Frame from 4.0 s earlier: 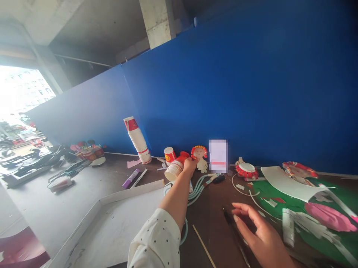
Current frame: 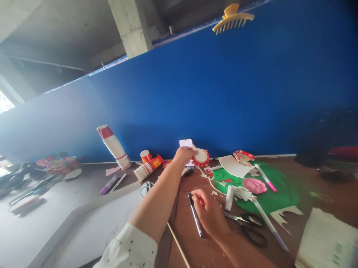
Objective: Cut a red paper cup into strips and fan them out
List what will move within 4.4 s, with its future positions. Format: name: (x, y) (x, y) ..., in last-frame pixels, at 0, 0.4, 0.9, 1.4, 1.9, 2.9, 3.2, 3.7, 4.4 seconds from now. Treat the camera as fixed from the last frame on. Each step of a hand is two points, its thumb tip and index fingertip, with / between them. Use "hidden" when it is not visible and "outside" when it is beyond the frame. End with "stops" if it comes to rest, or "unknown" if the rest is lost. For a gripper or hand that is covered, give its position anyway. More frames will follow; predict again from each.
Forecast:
round paper cup lion head with red fringe: (201, 157) (191, 180) (196, 191) (202, 186) (210, 184) (203, 183) (182, 173) (187, 179) (198, 189)
white glue stick: (229, 198) hidden hidden hidden hidden hidden hidden (233, 199) (222, 175)
left hand: (198, 151)/(195, 151) (185, 175)/(181, 176) (190, 182)/(189, 183) (191, 181)/(191, 185) (198, 192)/(199, 193) (191, 190)/(195, 190) (176, 179)/(176, 177) (181, 184)/(181, 183) (190, 187)/(191, 186)
right hand: (197, 197)/(192, 193) (209, 187)/(208, 174) (207, 195)/(195, 186) (206, 186)/(207, 182) (212, 180)/(213, 184) (209, 179)/(206, 184) (202, 191)/(203, 193) (229, 186)/(240, 192) (218, 176)/(221, 178)

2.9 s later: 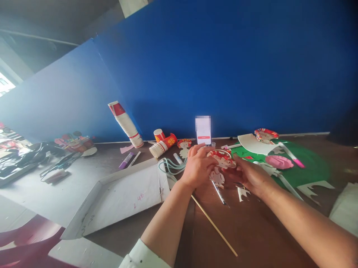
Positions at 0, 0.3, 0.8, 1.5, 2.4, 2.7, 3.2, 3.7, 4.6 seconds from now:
round paper cup lion head with red fringe: (222, 159) (199, 150) (204, 156) (216, 165) (218, 157) (220, 157) (219, 156) (219, 162) (221, 176)
white glue stick: hidden hidden (255, 173) (254, 147) (253, 160) (255, 163) (254, 165) (244, 166) (233, 168)
left hand: (214, 164)/(218, 163) (197, 154)/(197, 152) (201, 159)/(202, 158) (213, 161)/(212, 161) (215, 164)/(218, 161) (218, 167)/(222, 168) (215, 166)/(221, 166) (215, 162)/(216, 162) (220, 168)/(220, 168)
right hand: (232, 154)/(227, 159) (226, 164)/(226, 167) (252, 161)/(263, 167) (251, 148)/(250, 151) (243, 162)/(243, 152) (246, 163)/(244, 154) (246, 167)/(245, 156) (237, 169)/(235, 158) (229, 172)/(225, 164)

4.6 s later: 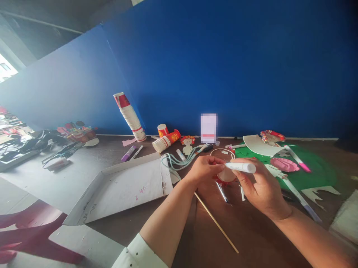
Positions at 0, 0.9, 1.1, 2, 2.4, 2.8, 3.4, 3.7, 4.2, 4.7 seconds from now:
round paper cup lion head with red fringe: (226, 174) (226, 175) (226, 176) (231, 175) (228, 178) (230, 178) (210, 164) (205, 157) (205, 157) (208, 159)
white glue stick: (241, 167) (237, 168) (237, 167) (249, 160) (238, 165) (238, 162) (253, 167) hidden hidden hidden
left hand: (225, 166)/(225, 166) (224, 169)/(224, 166) (223, 167)/(224, 165) (225, 170)/(226, 168) (226, 169)/(226, 169) (227, 171)/(227, 170) (207, 157)/(205, 152) (200, 151)/(197, 147) (200, 151)/(198, 147) (204, 153)/(201, 148)
right hand: (236, 170)/(232, 162) (234, 171)/(229, 163) (234, 170)/(230, 163) (241, 164)/(237, 157) (234, 169)/(231, 163) (233, 166)/(232, 159) (250, 160)/(254, 161) (227, 167)/(222, 167) (221, 171)/(218, 172) unknown

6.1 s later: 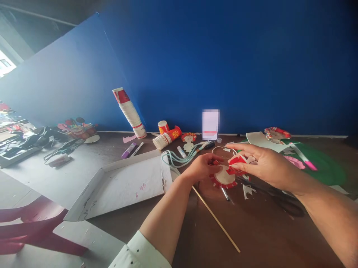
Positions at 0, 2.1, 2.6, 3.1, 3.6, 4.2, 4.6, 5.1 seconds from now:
round paper cup lion head with red fringe: (224, 177) (228, 190) (227, 187) (223, 161) (226, 163) (226, 169) stops
red and white paper body cutout: (237, 162) (237, 168) (234, 164) (218, 144) (221, 144) (217, 151) stops
left hand: (223, 168)/(224, 162) (231, 182)/(233, 174) (231, 177)/(231, 164) (221, 153)/(213, 145) (224, 155)/(217, 147) (224, 155)/(222, 156) (225, 154)/(223, 155) (224, 155)/(221, 158)
right hand: (232, 163)/(226, 146) (232, 169)/(220, 150) (228, 167)/(221, 147) (228, 157)/(225, 156) (225, 156)/(223, 156) (223, 161)/(220, 162) stops

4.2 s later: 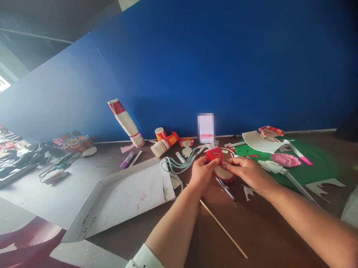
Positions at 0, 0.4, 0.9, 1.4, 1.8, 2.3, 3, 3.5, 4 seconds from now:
round paper cup lion head with red fringe: (224, 172) (224, 172) (224, 173) (223, 171) (228, 170) (225, 165) (226, 154) (228, 150) (222, 152)
red and white paper body cutout: (214, 155) (215, 155) (215, 155) (215, 154) (221, 152) (220, 150) (234, 178) (231, 170) (225, 174)
left hand: (221, 157)/(220, 159) (222, 157)/(221, 158) (222, 157)/(219, 160) (221, 157)/(220, 160) (226, 160)/(224, 159) (223, 162)/(218, 162) (214, 162)/(222, 152) (226, 165)/(225, 162) (226, 161)/(223, 163)
right hand: (221, 164)/(218, 165) (220, 164)/(218, 166) (219, 165)/(217, 165) (220, 163)/(217, 164) (225, 160)/(225, 164) (224, 161)/(221, 154) (230, 157)/(231, 155) (232, 154)/(233, 149) (227, 156)/(227, 151)

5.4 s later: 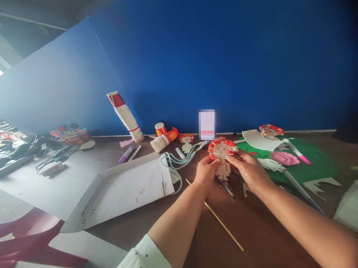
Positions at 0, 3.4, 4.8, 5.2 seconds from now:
round paper cup lion head with red fringe: (223, 150) (186, 137) stops
red and white paper body cutout: (223, 170) (186, 146) stops
left hand: (224, 157)/(221, 159) (196, 156)/(196, 165) (197, 160)/(194, 171) (199, 163)/(196, 173)
right hand: (226, 155)/(224, 150) (217, 172)/(211, 168) (209, 190)/(202, 186) (211, 187)/(204, 186)

